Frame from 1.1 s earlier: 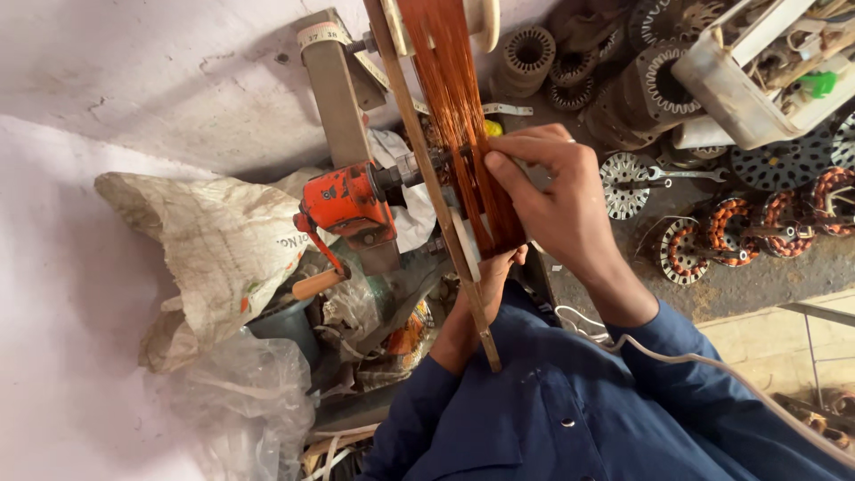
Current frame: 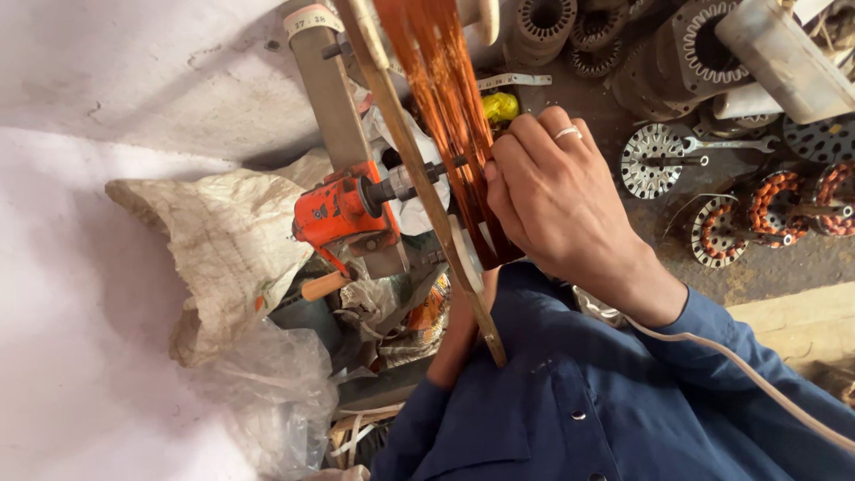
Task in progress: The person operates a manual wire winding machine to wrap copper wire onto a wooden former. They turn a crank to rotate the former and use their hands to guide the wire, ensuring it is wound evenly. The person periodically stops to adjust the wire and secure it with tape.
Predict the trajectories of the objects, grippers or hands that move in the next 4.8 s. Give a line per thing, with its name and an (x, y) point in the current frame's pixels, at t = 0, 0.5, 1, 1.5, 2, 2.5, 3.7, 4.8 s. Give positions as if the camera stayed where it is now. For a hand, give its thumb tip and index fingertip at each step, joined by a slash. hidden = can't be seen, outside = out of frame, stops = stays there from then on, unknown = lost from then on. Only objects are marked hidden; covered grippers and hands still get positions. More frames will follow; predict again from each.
wooden former wound with copper wire: (441, 140) (443, 140) (448, 162) (450, 188) (472, 201) (468, 202) (472, 179) (461, 121)
left hand: (497, 256)/(483, 249) (504, 223)/(494, 188) (489, 173)/(493, 184) (490, 203)/(496, 207) (498, 213)/(500, 222) (496, 214)/(497, 225) (509, 194)/(539, 196) (481, 168)/(522, 189)
right hand: (490, 169)/(502, 166) (492, 183)/(495, 186) (499, 245)/(510, 203) (738, 279)/(745, 270) (729, 258)/(727, 256) (747, 272)/(760, 260) unknown

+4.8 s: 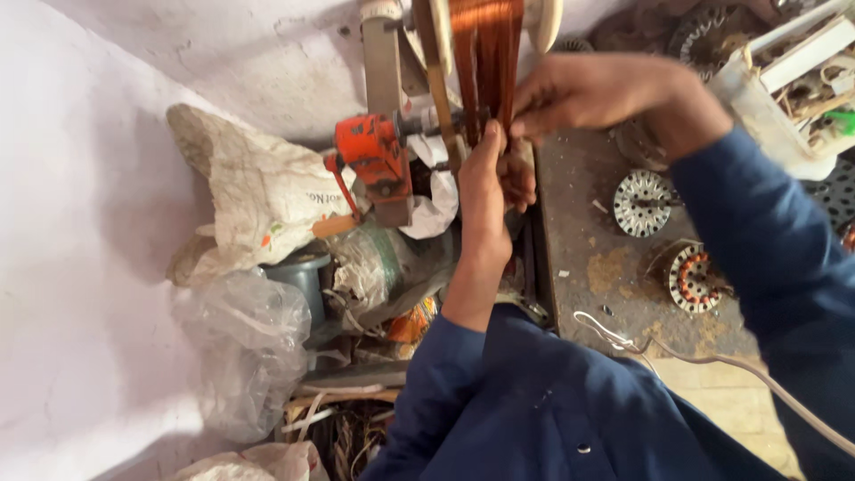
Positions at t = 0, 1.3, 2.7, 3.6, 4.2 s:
left hand: (489, 127)/(519, 157) (502, 124)/(525, 156) (503, 132)/(527, 149) stops
right hand: (518, 133)/(514, 140) (537, 159)/(533, 152) (534, 125)/(531, 121) (528, 124)/(546, 96) (543, 144)/(530, 107)

